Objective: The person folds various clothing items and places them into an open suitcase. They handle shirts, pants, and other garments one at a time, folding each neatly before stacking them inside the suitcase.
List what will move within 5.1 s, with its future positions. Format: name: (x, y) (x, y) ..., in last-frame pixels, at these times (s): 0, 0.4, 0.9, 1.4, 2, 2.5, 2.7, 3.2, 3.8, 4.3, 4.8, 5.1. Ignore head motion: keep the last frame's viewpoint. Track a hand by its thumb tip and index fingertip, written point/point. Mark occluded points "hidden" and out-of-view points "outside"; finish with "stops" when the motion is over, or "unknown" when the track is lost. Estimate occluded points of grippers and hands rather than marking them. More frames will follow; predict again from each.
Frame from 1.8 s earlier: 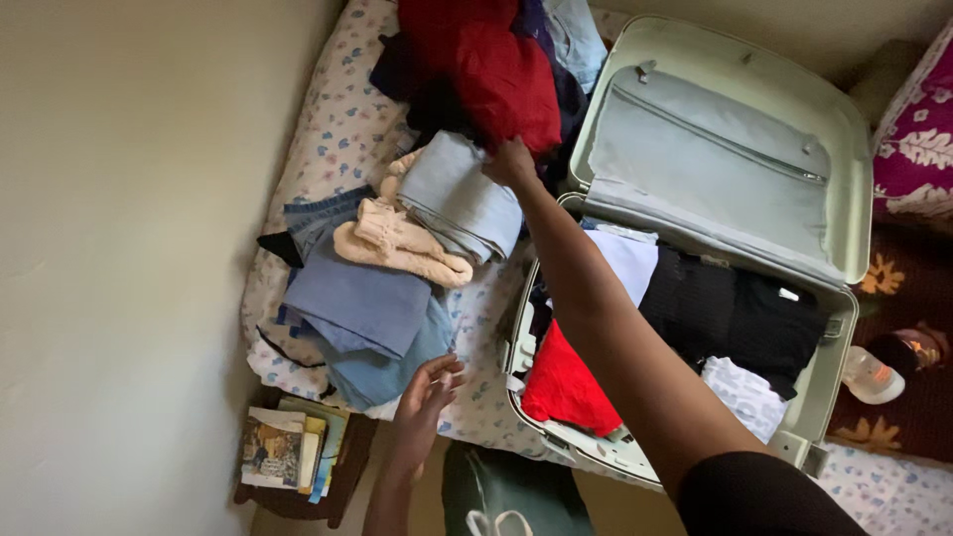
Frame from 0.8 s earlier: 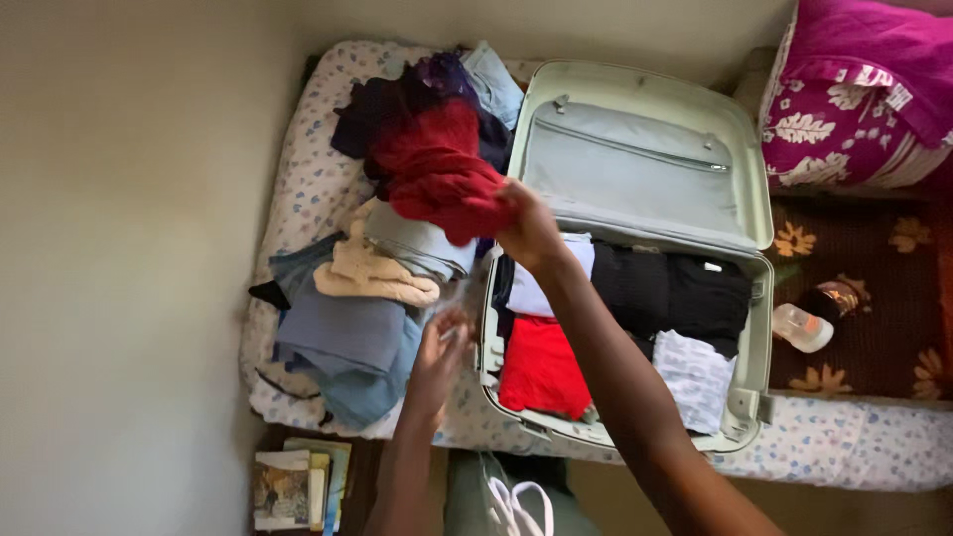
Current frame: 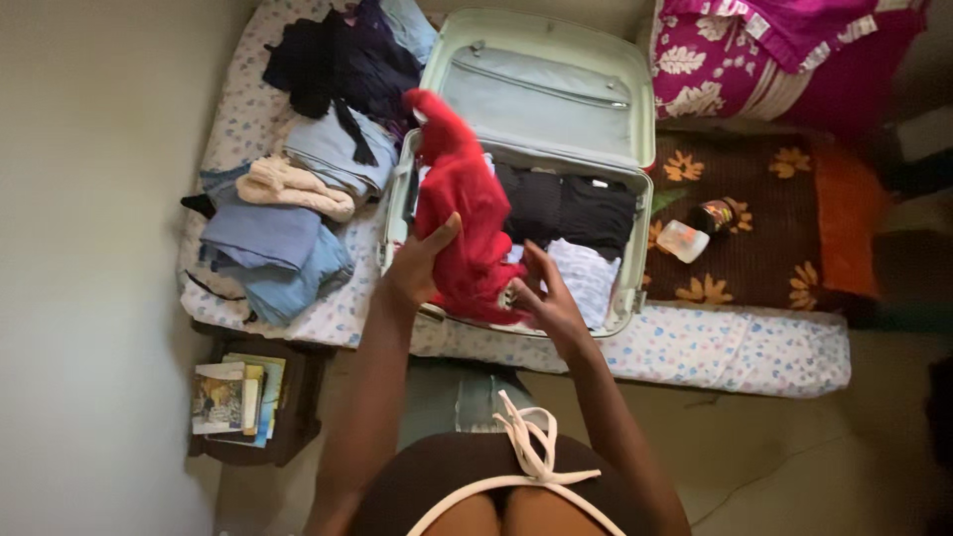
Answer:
dark red fringed scarf: (466, 223) (448, 223) (467, 298) (488, 290) (464, 296) (450, 271) (480, 258) (472, 266) (469, 269) (470, 273) (457, 269) (456, 268)
left hand: (452, 222)/(461, 203) (393, 196)/(388, 159) (392, 277)/(418, 242) (485, 274)/(478, 222) (482, 252)/(491, 233) (418, 226)/(429, 204) (396, 240)/(388, 217) (253, 217)/(275, 186) (244, 192)/(247, 180) (208, 194)/(214, 182) (205, 221)/(204, 205) (161, 207)/(160, 209)
right hand: (516, 281)/(531, 245) (518, 208)/(510, 181) (542, 235)/(533, 219) (525, 241)/(510, 237) (510, 294)/(517, 232) (538, 259)/(533, 255) (625, 215)/(629, 209) (708, 266)/(704, 254) (745, 249)/(749, 243) (758, 234)/(763, 230) (727, 237)/(753, 224) (784, 234)/(785, 230)

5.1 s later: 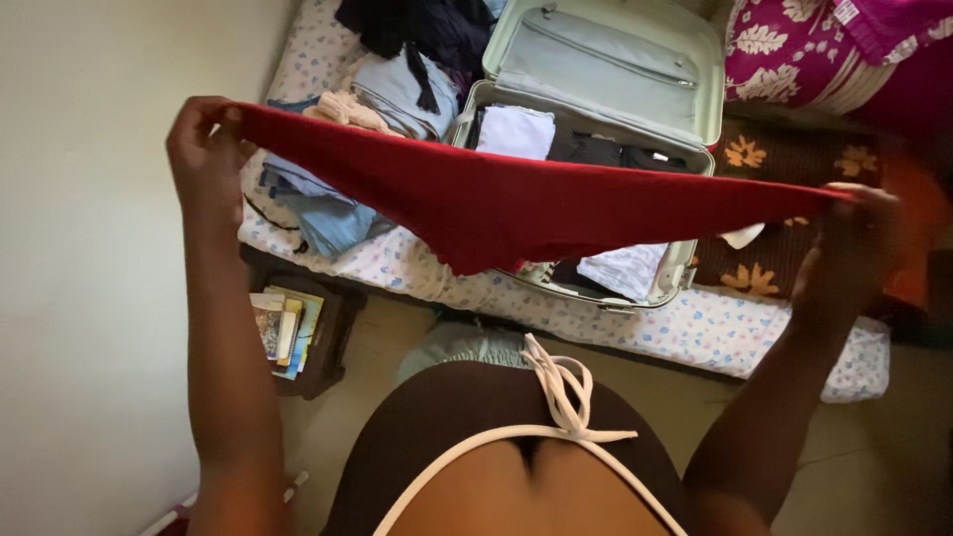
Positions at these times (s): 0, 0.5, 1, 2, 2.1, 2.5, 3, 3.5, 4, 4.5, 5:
dark red fringed scarf: (506, 203) (503, 228) (489, 243) (507, 249) (507, 247) (511, 207) (495, 237) (487, 310) (478, 477) (524, 531) outside
left hand: (235, 105)/(234, 107) (276, 88)/(286, 93) (488, 198)/(486, 198) (466, 215)/(476, 204) (443, 209)/(459, 194) (403, 160)/(405, 152) (397, 234)/(383, 221) (360, 311)/(333, 296) (334, 500)/(337, 500) outside outside
right hand: (836, 208)/(838, 205) (791, 101)/(783, 107) (502, 197)/(498, 197) (574, 231)/(568, 215) (591, 226)/(587, 210) (663, 183)/(656, 178) (627, 193)/(621, 186) (656, 305)/(653, 296) (644, 495)/(633, 469) outside outside

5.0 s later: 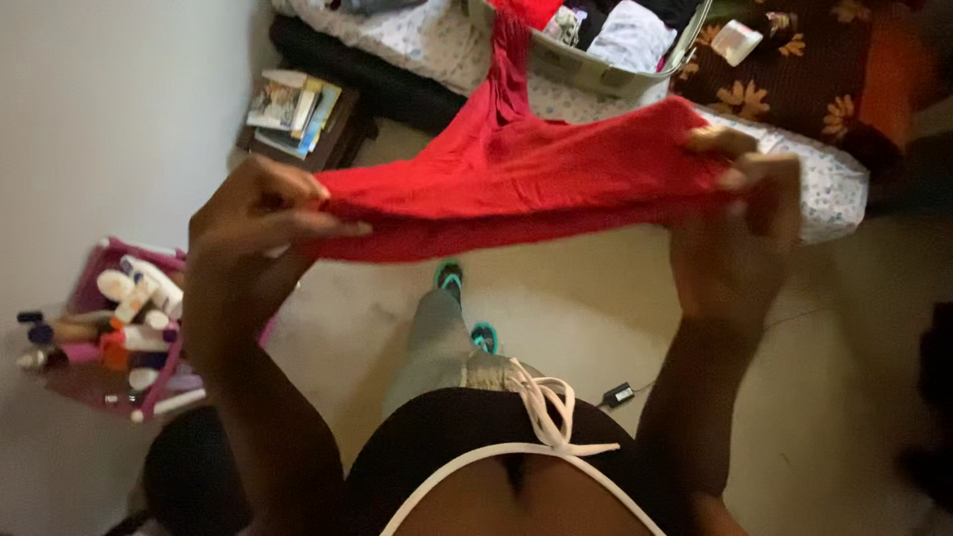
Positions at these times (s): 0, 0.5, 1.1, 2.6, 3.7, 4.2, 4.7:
dark red fringed scarf: (514, 179) (465, 223) (456, 228) (461, 182) (434, 228) (449, 162) (479, 127)
left hand: (344, 245)/(355, 225) (370, 221)/(369, 205) (375, 218)/(344, 199) (411, 242)/(417, 241) (364, 192)/(374, 187) (384, 158)/(376, 124) (398, 68)/(374, 0)
right hand: (729, 194)/(723, 191) (584, 163)/(578, 157) (583, 170)/(577, 166) (502, 207)/(484, 217) (503, 189)/(494, 187) (525, 141)/(522, 121) (564, 88)/(593, 43)

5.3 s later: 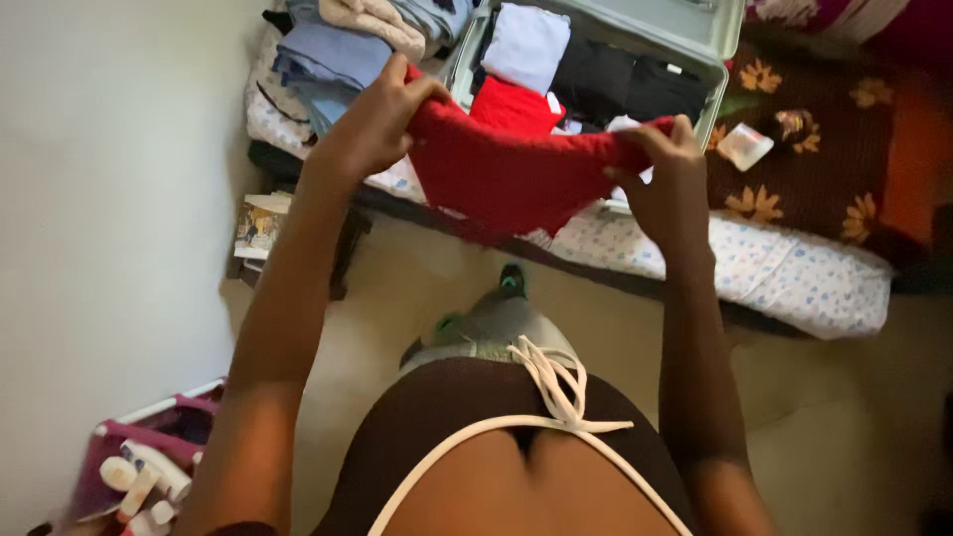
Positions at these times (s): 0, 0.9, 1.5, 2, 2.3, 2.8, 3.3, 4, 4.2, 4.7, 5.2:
dark red fringed scarf: (514, 171) (519, 185) (492, 178) (511, 50) (513, 71) (500, 167) (517, 139) (554, 26) (543, 42) (528, 79) (524, 92)
left hand: (425, 139)/(442, 102) (450, 149)/(461, 119) (416, 85)/(413, 96) outside outside (427, 117)/(440, 122) (446, 128)/(455, 83) (469, 30)/(476, 25) (454, 67)/(464, 60) (493, 131)/(511, 80) (491, 123)/(500, 86)
right hand: (603, 171)/(616, 146) (590, 160)/(584, 130) (588, 106)/(580, 102) (617, 50)/(624, 15) (668, 20)/outside (611, 147)/(576, 148) (567, 187)/(577, 147) (610, 84)/(609, 53) (583, 118)/(580, 95) (525, 142)/(552, 99) (545, 144)/(556, 133)

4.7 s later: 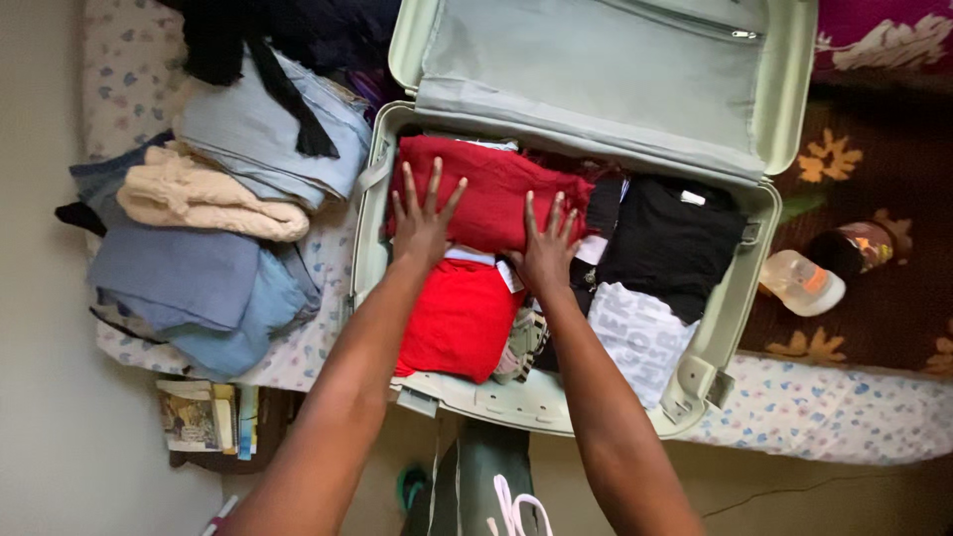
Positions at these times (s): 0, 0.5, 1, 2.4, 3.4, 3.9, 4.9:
dark red fringed scarf: (488, 194) (487, 205) (562, 219) stops
black sheer tasseled cloth: (226, 37) (226, 37) (226, 37) (286, 534) outside outside outside
left hand: (453, 240)/(467, 174) (446, 244)/(450, 190) (389, 263)/(360, 222) outside unknown
right hand: (501, 253)/(534, 189) (530, 237)/(546, 213) (412, 212)/(407, 172) (394, 528)/(394, 509) unknown

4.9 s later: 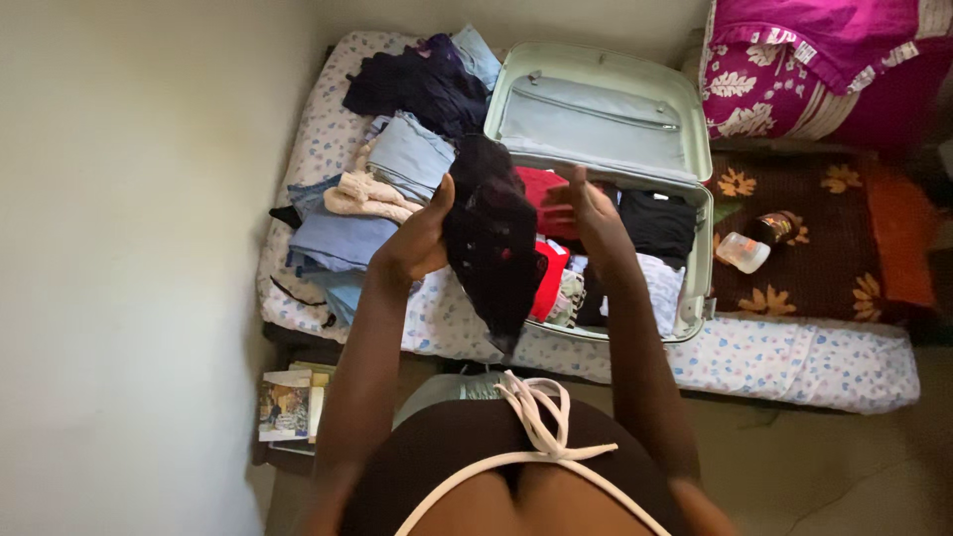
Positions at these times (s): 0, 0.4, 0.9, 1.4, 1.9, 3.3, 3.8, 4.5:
black sheer tasseled cloth: (491, 238) (512, 215) (553, 177) (520, 244) (544, 249) (545, 254) (570, 204) (580, 213)
left hand: (446, 179)/(503, 191) (509, 229)/(520, 205) (504, 165)/(536, 186) (505, 178)/(536, 204) (449, 211)/(472, 227) (485, 264)/(487, 272) (481, 274)/(485, 283) (437, 213)/(442, 217)
right hand: (582, 172)/(549, 189) (534, 219)/(523, 198) (613, 136)/(592, 135) (591, 238)/(516, 238) (584, 223)/(550, 212) (552, 252)/(551, 249) (591, 206)/(601, 201) (449, 219)/(454, 208)

